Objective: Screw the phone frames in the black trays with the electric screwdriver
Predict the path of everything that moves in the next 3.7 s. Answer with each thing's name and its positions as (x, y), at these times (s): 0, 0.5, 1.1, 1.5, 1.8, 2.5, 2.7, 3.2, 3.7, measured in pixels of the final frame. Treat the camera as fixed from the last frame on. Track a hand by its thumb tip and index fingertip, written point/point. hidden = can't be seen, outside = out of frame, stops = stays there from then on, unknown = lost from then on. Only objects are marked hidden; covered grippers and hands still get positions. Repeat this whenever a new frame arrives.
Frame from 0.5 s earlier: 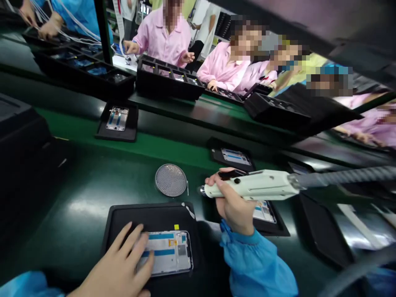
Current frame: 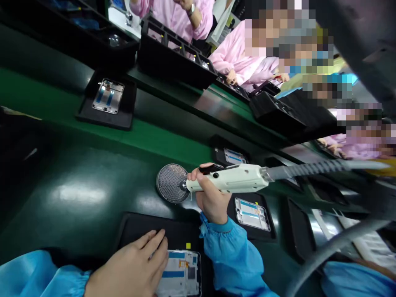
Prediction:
white electric screwdriver: (229, 178) (226, 178) (223, 179) (223, 179) (333, 229) (258, 263) (251, 260) (245, 256) (247, 261)
left hand: (165, 296)/(168, 253) (165, 285)/(168, 246) (164, 283)/(167, 242) (163, 284)/(168, 243) (163, 282)/(168, 241) stops
right hand: (197, 173)/(202, 168) (195, 174)/(200, 169) (193, 172)/(200, 167) (194, 172)/(200, 168) (280, 205)/(285, 193) (209, 243)/(212, 230) (201, 240)/(204, 229) (197, 237)/(199, 227) (196, 241)/(198, 235)

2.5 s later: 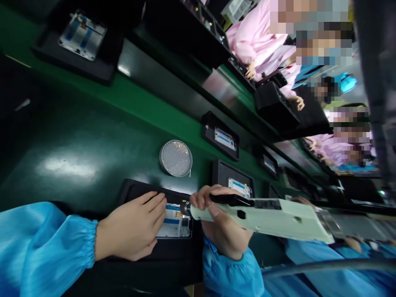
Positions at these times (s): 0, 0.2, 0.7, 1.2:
white electric screwdriver: (260, 217) (253, 215) (247, 212) (248, 216)
right hand: (213, 204)/(218, 193) (205, 202)/(209, 192) (200, 201)/(205, 191) (199, 204)/(203, 198)

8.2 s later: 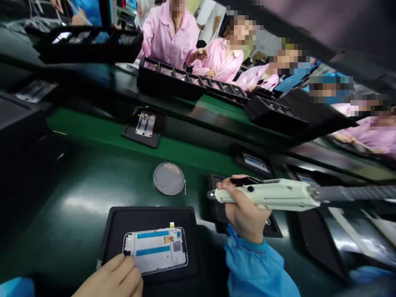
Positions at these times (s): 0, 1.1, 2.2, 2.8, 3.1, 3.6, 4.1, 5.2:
white electric screwdriver: (267, 195) (199, 173) (204, 209) (204, 211) (205, 214) (286, 221) (368, 247) (390, 252)
silver phone frame with blue strips: hidden (158, 235) (158, 235) (158, 235) (158, 235) (167, 241) (167, 262) (168, 260)
right hand: (226, 182)/(235, 178) (177, 172)/(181, 167) (175, 207)/(177, 198) (174, 210)/(175, 203) (174, 211)/(175, 205) (248, 203)/(255, 192) (302, 220)/(320, 211) (295, 214)/(312, 211)

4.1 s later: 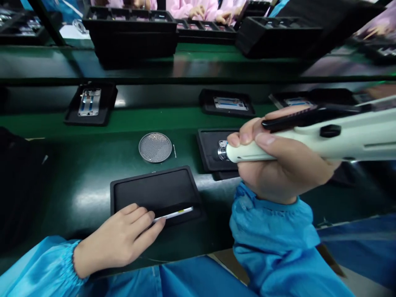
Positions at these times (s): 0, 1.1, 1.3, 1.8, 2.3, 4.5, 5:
white electric screwdriver: (322, 136) (346, 132) (346, 132) (344, 133) (342, 131) hidden hidden
black tray: (156, 200) (156, 200) (156, 200) (156, 200) (156, 200) outside outside
silver phone frame with blue strips: (162, 217) (164, 216) (164, 215) (165, 216) (166, 216) outside outside
left hand: (150, 227)/(163, 218) (148, 226)/(162, 217) (149, 227)/(162, 218) (148, 224)/(163, 217) (153, 222)/(171, 214) outside (15, 126)/(8, 117)
right hand: (261, 137)/(275, 119) (254, 133)/(268, 122) (254, 135)/(267, 121) (256, 132)/(266, 121) (253, 137)/(265, 123) unknown

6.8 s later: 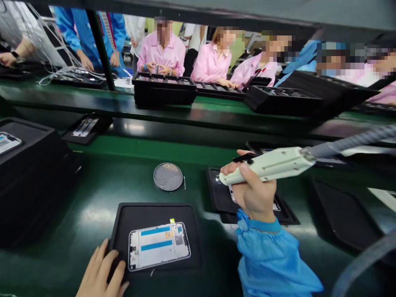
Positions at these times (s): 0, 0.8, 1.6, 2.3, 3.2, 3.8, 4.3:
white electric screwdriver: (269, 166) (180, 158) (178, 161) (212, 164) (222, 177) (214, 173) (217, 172)
black tray: (156, 239) (161, 230) stops
silver phone frame with blue strips: (159, 246) (160, 222) stops
left hand: (125, 276)/(131, 259) (165, 251)/(168, 223) (166, 250)/(167, 225) (166, 244)/(166, 219) (170, 216)/(171, 207) (168, 204)/(169, 198) (170, 196)/(168, 202)
right hand: (243, 165)/(241, 154) (162, 163)/(166, 157) (159, 166)/(163, 163) (197, 166)/(199, 156) (211, 174)/(215, 166) (192, 178)/(195, 170) (194, 174)/(197, 166)

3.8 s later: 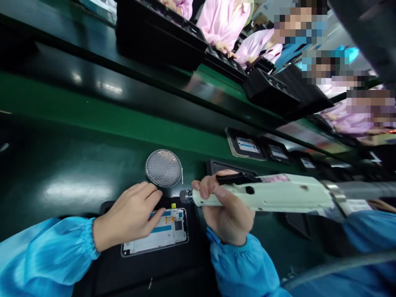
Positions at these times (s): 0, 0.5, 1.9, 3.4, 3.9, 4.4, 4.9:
white electric screwdriver: (266, 193) (268, 189) (186, 147) (220, 207) (219, 213) (219, 218) outside
silver phone frame with blue strips: (155, 232) (155, 232) (155, 232) (155, 232) (155, 232) (155, 232) (176, 265)
left hand: (166, 207)/(165, 197) (165, 192)/(160, 197) (135, 223)/(142, 210) (140, 221)/(143, 209) (140, 221)/(143, 209) (162, 245)/(159, 223) (158, 285)/(173, 266)
right hand: (219, 188)/(223, 176) (219, 181)/(225, 170) (155, 151)/(159, 144) (179, 201)/(184, 191) (175, 204)/(181, 196) (173, 207)/(178, 202) (324, 216)/(351, 205)

